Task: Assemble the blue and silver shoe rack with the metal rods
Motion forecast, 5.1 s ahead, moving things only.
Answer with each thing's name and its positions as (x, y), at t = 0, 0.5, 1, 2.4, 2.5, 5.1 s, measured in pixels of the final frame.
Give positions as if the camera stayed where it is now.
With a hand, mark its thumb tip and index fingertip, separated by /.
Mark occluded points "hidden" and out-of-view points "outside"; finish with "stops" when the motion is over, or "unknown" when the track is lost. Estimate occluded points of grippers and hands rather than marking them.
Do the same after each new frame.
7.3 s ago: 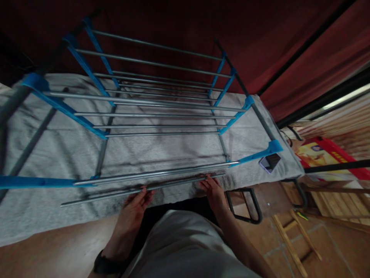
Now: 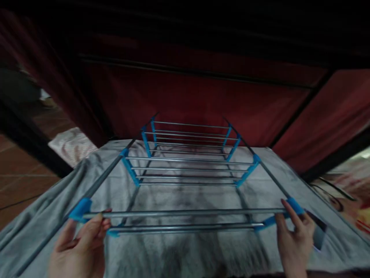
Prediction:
silver metal rod: (188, 212) (188, 210) (202, 208) (206, 206) (206, 207) (195, 213)
blue and silver shoe rack: (190, 164) (195, 162) (207, 163) (212, 165) (211, 165) (193, 167)
right hand: (280, 213)/(286, 204) (281, 212)/(282, 201) (283, 211)/(283, 200) (285, 214)/(301, 202) (285, 214)/(300, 202) (281, 221)/(304, 210)

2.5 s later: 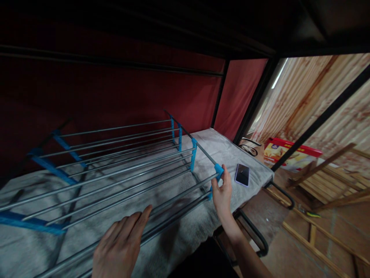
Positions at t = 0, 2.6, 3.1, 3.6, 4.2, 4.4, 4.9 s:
silver metal rod: (151, 211) (156, 219) (144, 220) (162, 217) stops
blue and silver shoe rack: (142, 168) (130, 177) (128, 175) (134, 170) (141, 165) stops
right hand: (216, 179)/(223, 165) (215, 185)/(226, 169) (217, 182)/(222, 169) (204, 147)/(202, 145) (193, 142)/(192, 147) stops

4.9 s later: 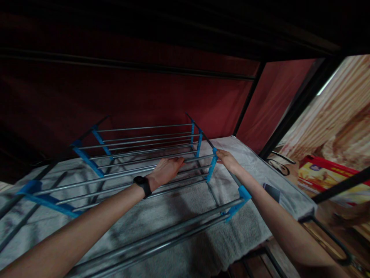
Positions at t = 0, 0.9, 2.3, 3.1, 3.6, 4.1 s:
blue and silver shoe rack: (159, 170) (160, 170) (158, 169) (154, 177) (154, 174) (151, 177)
left hand: (184, 165)/(182, 166) (184, 166)/(182, 167) (185, 162)/(184, 168) (173, 172)/(170, 171) stops

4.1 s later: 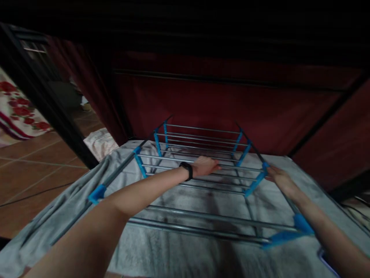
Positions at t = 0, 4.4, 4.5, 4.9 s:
silver metal rod: hidden (110, 185) (108, 198) (109, 193)
left hand: (221, 169)/(216, 169) (86, 228)/(87, 223) (90, 234)/(90, 230) (91, 236)/(89, 228)

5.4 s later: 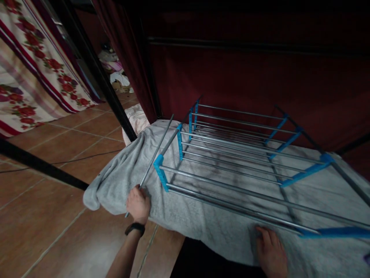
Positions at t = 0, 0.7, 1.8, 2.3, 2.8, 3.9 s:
silver metal rod: (153, 158) (116, 160) (244, 258) (244, 242) (252, 241) (234, 221)
left hand: (143, 192)/(139, 186) (129, 220)/(124, 219) (195, 258)/(192, 261) (179, 226)/(180, 223) (185, 219)/(180, 208) (189, 204)/(186, 209)
right hand: (260, 239)/(257, 230) (259, 235)/(255, 228) outside/(260, 269) (317, 268)/(313, 265) unknown

